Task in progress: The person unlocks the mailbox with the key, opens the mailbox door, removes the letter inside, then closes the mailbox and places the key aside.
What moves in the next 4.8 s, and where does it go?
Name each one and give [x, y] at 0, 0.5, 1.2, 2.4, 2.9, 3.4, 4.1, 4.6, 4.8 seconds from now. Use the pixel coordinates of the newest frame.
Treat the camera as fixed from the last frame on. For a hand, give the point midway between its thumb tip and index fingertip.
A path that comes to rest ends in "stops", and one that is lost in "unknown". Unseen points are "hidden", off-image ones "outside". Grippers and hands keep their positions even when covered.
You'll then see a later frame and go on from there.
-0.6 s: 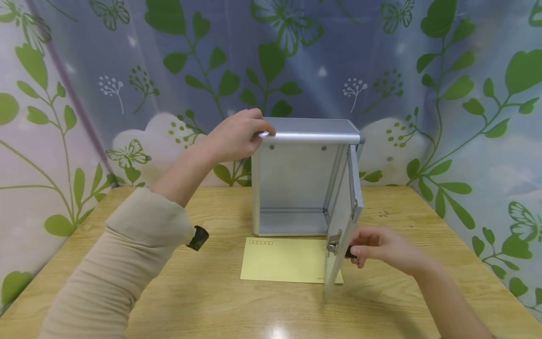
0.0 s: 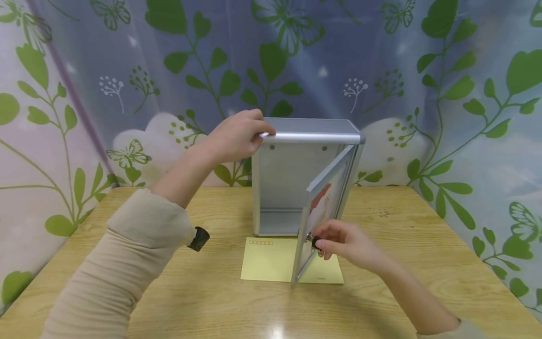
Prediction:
silver-framed mailbox door with red lettering: [323, 211] [316, 207] [307, 199] [305, 193] stops
small key with black head: [316, 242] [304, 233] [287, 217] [278, 203] [277, 200] stops
right hand: [313, 238] [301, 233] [283, 220] [274, 205] [272, 202] stops

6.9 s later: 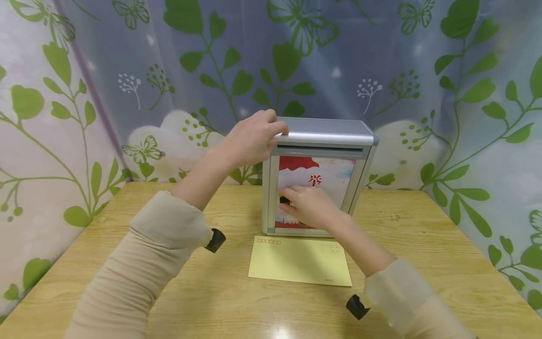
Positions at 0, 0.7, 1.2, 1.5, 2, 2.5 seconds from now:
small key with black head: [285, 200] [285, 199] [285, 200] [288, 202] [327, 224] [359, 244]
right hand: [279, 201] [280, 202] [282, 204] [284, 206] [319, 226] [349, 244]

